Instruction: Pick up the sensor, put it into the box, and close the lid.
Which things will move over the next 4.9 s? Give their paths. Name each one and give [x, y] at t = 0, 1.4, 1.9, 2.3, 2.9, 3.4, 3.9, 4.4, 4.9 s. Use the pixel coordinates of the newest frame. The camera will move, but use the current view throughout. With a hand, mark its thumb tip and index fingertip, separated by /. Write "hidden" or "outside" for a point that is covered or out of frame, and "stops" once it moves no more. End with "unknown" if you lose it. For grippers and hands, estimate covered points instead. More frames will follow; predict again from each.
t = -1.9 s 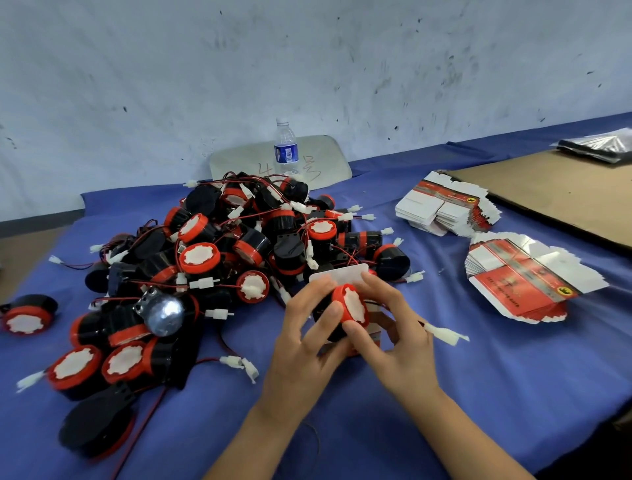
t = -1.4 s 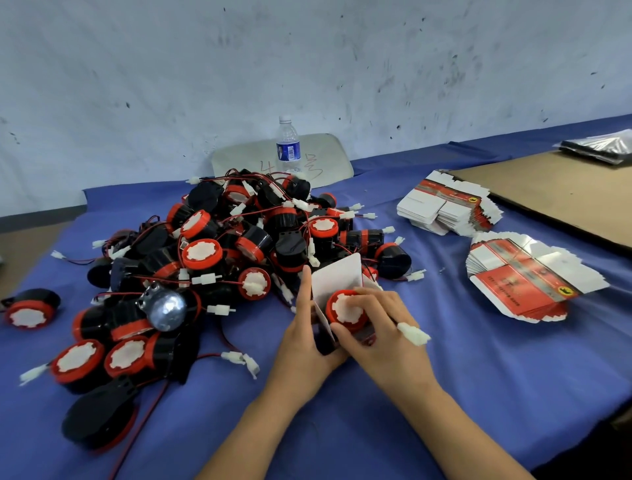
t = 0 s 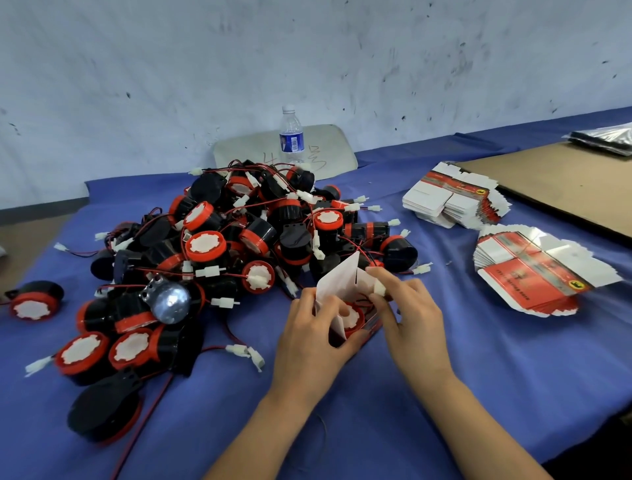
small red and white packaging box: [349, 309] [354, 307] [357, 302] [357, 305] [344, 304] [376, 320] [376, 316] [356, 314] [357, 312]
left hand: [371, 328]/[348, 315] [373, 333]/[349, 276] [365, 326]/[347, 273] [364, 326]/[364, 288] [325, 326]/[337, 299] [383, 341]/[382, 322] [374, 329]/[381, 317] [346, 318]/[338, 303] [333, 303]/[340, 294]
right hand: [373, 294]/[364, 268] [364, 296]/[356, 300] [374, 296]/[363, 300] [383, 297]/[373, 266] [357, 308]/[353, 303] [398, 280]/[381, 295] [383, 288]/[369, 273] [352, 314]/[346, 300] [351, 316]/[343, 305]

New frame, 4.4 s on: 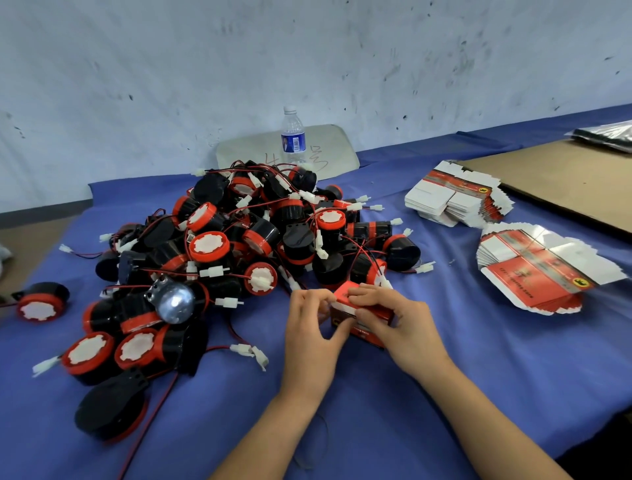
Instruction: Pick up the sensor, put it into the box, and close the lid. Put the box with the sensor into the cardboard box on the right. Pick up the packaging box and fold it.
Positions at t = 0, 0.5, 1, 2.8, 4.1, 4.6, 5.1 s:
small red and white packaging box: [545, 268] [545, 268] [545, 268] [545, 268] [565, 217] [351, 292] [336, 292]
left hand: [350, 317]/[341, 302] [337, 303]/[344, 293] [333, 312]/[344, 306] [359, 319]/[363, 292] [368, 315]/[364, 295] [326, 292]/[316, 265] [291, 290]/[295, 266]
right hand: [355, 313]/[350, 299] [354, 315]/[347, 304] [353, 317]/[346, 308] [579, 241]/[571, 212] [573, 146]/[553, 148] [369, 248]/[360, 256] [379, 261]/[358, 255]

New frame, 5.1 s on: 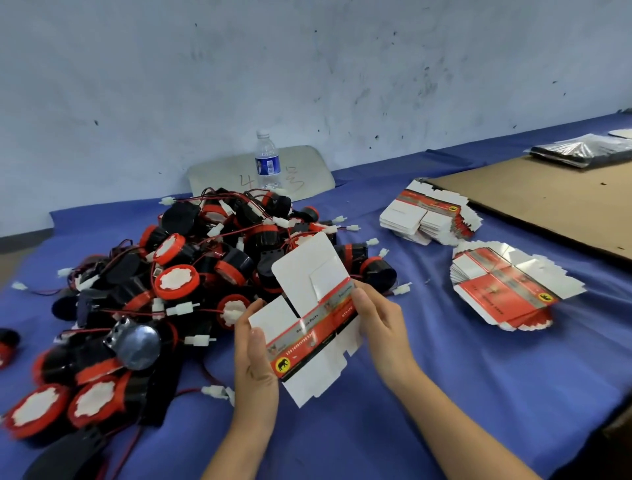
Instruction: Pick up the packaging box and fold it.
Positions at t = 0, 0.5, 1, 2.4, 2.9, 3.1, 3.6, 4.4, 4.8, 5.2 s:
small red and white packaging box: [311, 325] [315, 325] [294, 335] [323, 333] [302, 328] [304, 330] [289, 339] [310, 354] [309, 360] [312, 380]
left hand: [262, 329]/[268, 299] [272, 330]/[282, 314] [275, 325]/[265, 304] [334, 357]/[298, 293] [302, 342]/[282, 306] [293, 335]/[280, 306] [265, 336]/[275, 306] [286, 326]/[279, 299] [279, 325]/[291, 316] [287, 331]/[290, 305]
right hand: [353, 291]/[332, 284] [335, 301]/[332, 286] [312, 328]/[305, 307] [334, 303]/[317, 301] [321, 309]/[308, 287] [325, 309]/[312, 291] [312, 339]/[299, 291] [333, 308]/[319, 323] [331, 307]/[317, 289] [316, 331]/[314, 325]

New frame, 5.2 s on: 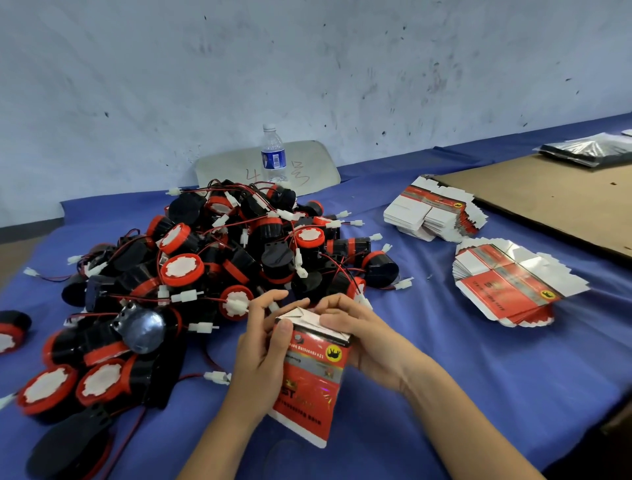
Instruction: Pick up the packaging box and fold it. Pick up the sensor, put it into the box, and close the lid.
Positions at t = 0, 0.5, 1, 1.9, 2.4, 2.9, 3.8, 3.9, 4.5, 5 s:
small red and white packaging box: [311, 366] [317, 373] [325, 327] [333, 331] [273, 305] [305, 305] [347, 339] [345, 342] [325, 330] [305, 316]
red and black round sensor: [346, 287] [346, 287] [346, 287] [346, 287] [346, 287] [362, 276] [392, 255] [377, 263] [404, 285] [393, 280]
left hand: [289, 318]/[292, 294] [299, 321]/[306, 300] [346, 365]/[288, 276] [349, 365]/[312, 280] [298, 322]/[253, 306] [315, 332]/[266, 282] [366, 384]/[325, 317] [358, 371]/[321, 321] [321, 337]/[296, 299] [334, 336]/[268, 272]
right hand: [317, 320]/[315, 314] [316, 346]/[302, 320] [332, 309]/[318, 283] [338, 320]/[320, 291] [376, 288]/[370, 281] [343, 304]/[365, 264] [403, 261]/[388, 262] [396, 261]/[377, 258] [431, 254]/[376, 257] [437, 259]/[364, 254]

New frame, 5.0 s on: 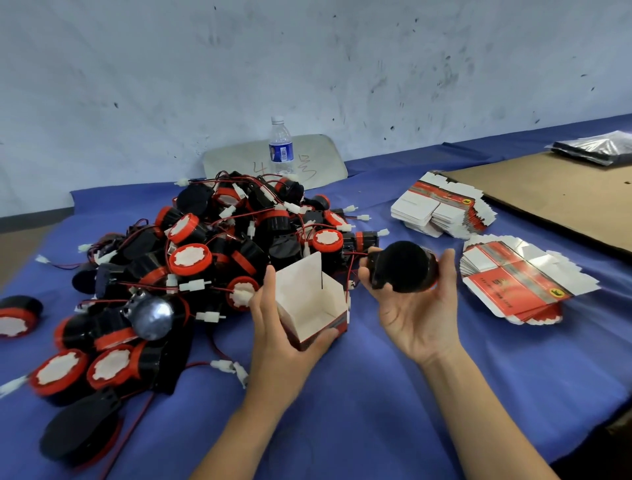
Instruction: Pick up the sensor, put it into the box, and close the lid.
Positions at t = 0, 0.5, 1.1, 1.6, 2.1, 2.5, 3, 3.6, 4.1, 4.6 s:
small red and white packaging box: [311, 307] [306, 309] [307, 319] [307, 319] [316, 321] [311, 317] [326, 314] stops
red and black round sensor: [406, 267] [353, 295] [357, 298] [429, 267] [332, 296] [318, 312] [322, 325] [319, 331] [318, 327] [319, 325]
left hand: [340, 328]/[275, 263] [344, 318]/[321, 324] [259, 291]/[271, 297] [137, 303]/[138, 301] [349, 333]/[275, 267] [326, 339]/[315, 276] [342, 343]/[329, 302] [347, 340]/[334, 297] [347, 339]/[333, 311] [348, 337]/[329, 311]
right hand: [446, 252]/[371, 247] [388, 260]/[321, 286] [393, 272]/[329, 285] [461, 247]/[403, 256] [329, 301]/[341, 270] [300, 318]/[310, 306] [353, 268]/[360, 239] [348, 301]/[333, 305] [352, 292]/[336, 271] [353, 284]/[361, 249]

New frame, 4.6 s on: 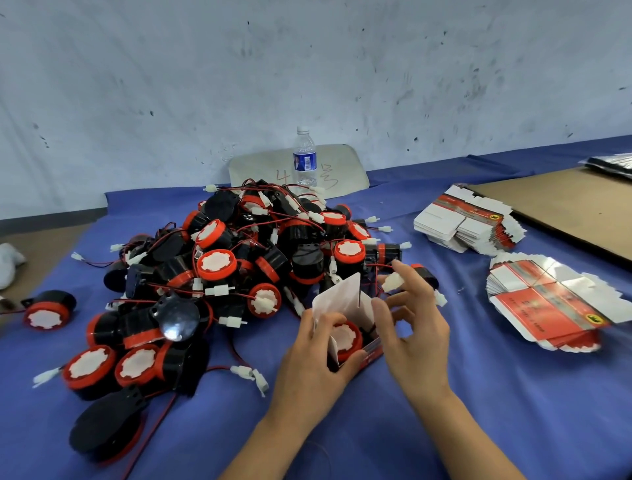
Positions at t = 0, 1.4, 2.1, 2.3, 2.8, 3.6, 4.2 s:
small red and white packaging box: [348, 329] [341, 325] [335, 318] [331, 317] [332, 318] [362, 333] [351, 336]
left hand: [370, 351]/[350, 324] [373, 354]/[341, 293] [341, 336]/[341, 299] [331, 333]/[335, 297] [330, 346]/[329, 320] [375, 361]/[379, 338] [344, 338]/[338, 331]
right hand: [378, 298]/[388, 264] [371, 338]/[369, 332] [348, 327]/[350, 332] [349, 317]/[339, 292] [364, 324]/[345, 320] [367, 297]/[355, 299] [345, 334]/[339, 324]

